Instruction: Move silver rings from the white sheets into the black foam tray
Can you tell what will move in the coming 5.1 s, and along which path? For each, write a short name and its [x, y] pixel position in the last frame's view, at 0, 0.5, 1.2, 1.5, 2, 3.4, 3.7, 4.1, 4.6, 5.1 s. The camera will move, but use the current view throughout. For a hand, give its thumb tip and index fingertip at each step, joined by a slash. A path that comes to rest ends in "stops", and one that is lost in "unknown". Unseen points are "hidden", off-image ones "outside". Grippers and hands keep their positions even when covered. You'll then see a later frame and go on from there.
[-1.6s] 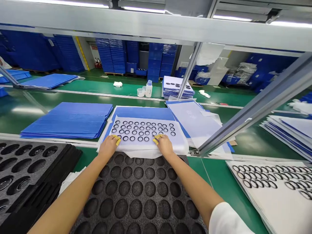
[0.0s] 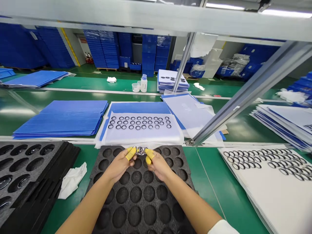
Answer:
bunch of silver rings: [140, 151] [158, 197] [164, 211] [168, 218] outside outside outside outside outside outside
left hand: [136, 148]/[138, 151] [150, 206]/[151, 198] [148, 211]/[150, 194] [148, 225]/[151, 201] outside/[168, 221] outside outside outside outside outside
right hand: [144, 145]/[142, 156] [152, 205]/[152, 204] [162, 216]/[159, 219] [171, 208]/[153, 225] [170, 208]/outside outside outside outside outside outside

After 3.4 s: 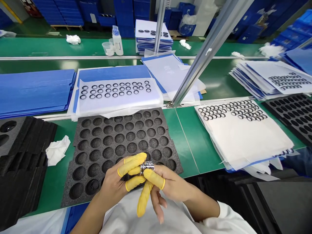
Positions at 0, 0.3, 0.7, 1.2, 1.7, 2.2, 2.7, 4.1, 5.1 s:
left hand: [140, 177]/[143, 162] [139, 178]/[143, 162] [139, 177]/[141, 159] [137, 178]/[138, 160] [133, 174]/[141, 159] [138, 177]/[133, 153] [133, 176]/[139, 161] [143, 181]/[139, 154] [138, 176]/[140, 160]
right hand: [144, 167]/[127, 185] [146, 160]/[146, 189] [145, 163]/[148, 194] [140, 165]/[128, 185] [144, 165]/[131, 188] [143, 160]/[130, 178] [145, 164]/[131, 187] [141, 170]/[131, 178] [138, 173]/[125, 186]

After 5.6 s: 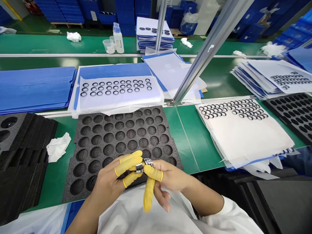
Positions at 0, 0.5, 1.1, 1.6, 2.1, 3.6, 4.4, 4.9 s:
bunch of silver rings: [144, 165] [143, 167] [141, 170] [142, 173] [141, 166] [147, 169] [147, 174] [145, 173]
left hand: [137, 172]/[142, 160] [138, 173]/[141, 158] [143, 175]/[146, 161] [147, 175]/[151, 164] [145, 174]/[144, 157] [141, 183]/[142, 162] [145, 187]/[146, 165] [146, 183]/[146, 163]
right hand: [145, 165]/[129, 183] [140, 165]/[140, 188] [142, 168]/[143, 189] [142, 163]/[147, 195] [144, 179]/[138, 184] [142, 173]/[135, 191] [148, 189]/[147, 202] [143, 203]/[134, 198]

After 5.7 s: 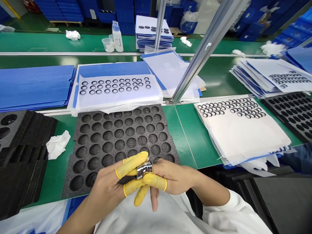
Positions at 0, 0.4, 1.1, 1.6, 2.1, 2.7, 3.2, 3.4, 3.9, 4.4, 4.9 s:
bunch of silver rings: [144, 170] [143, 167] [152, 164] [153, 162] [151, 159] [153, 160] [154, 160] [153, 161] [152, 161] stops
left hand: [142, 181]/[146, 156] [145, 176]/[147, 156] [149, 175]/[150, 154] [151, 172]/[151, 152] [146, 168]/[148, 149] [147, 165]/[151, 151] [148, 166]/[155, 152] [146, 168]/[152, 150] [146, 170]/[152, 151] stops
right hand: [148, 181]/[133, 191] [146, 170]/[133, 192] [162, 171]/[144, 184] [165, 167]/[144, 181] [164, 162]/[149, 177] [165, 163]/[149, 176] [162, 167]/[145, 178] [162, 167]/[144, 179] [161, 165]/[142, 180] [162, 164]/[147, 182] [161, 165]/[146, 180]

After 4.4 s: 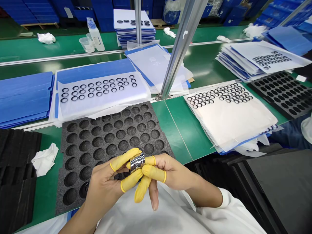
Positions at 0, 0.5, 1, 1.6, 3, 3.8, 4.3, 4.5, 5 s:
bunch of silver rings: [137, 162] [136, 161] [131, 164] [132, 177] [134, 167] [135, 163] [133, 163] [133, 162] [134, 160]
left hand: [135, 171]/[135, 151] [135, 170]/[134, 153] [135, 173]/[126, 156] [140, 186]/[127, 169] [134, 176]/[131, 157] [133, 171]/[131, 152] [130, 168]/[128, 153] [130, 167]/[124, 150] [132, 165]/[124, 151]
right hand: [144, 166]/[133, 185] [143, 167]/[133, 183] [144, 157]/[138, 164] [148, 155]/[140, 159] [132, 178]/[133, 188] [128, 176]/[134, 188] [133, 172]/[122, 189] [133, 170]/[126, 186] [137, 165]/[140, 178]

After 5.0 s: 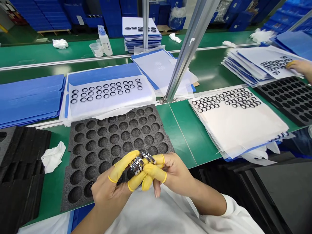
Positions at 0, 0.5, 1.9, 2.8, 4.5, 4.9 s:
bunch of silver rings: [140, 162] [142, 163] [143, 164] [141, 169] [142, 167] [138, 174]
left hand: [138, 167]/[132, 153] [141, 172]/[133, 161] [140, 173]/[142, 152] [142, 181]/[138, 152] [139, 189]/[140, 152] [140, 184]/[136, 154]
right hand: [144, 167]/[146, 180] [148, 156]/[149, 170] [138, 177]/[137, 186] [137, 180]/[141, 186] [138, 181]/[133, 186] [139, 179]/[150, 185]

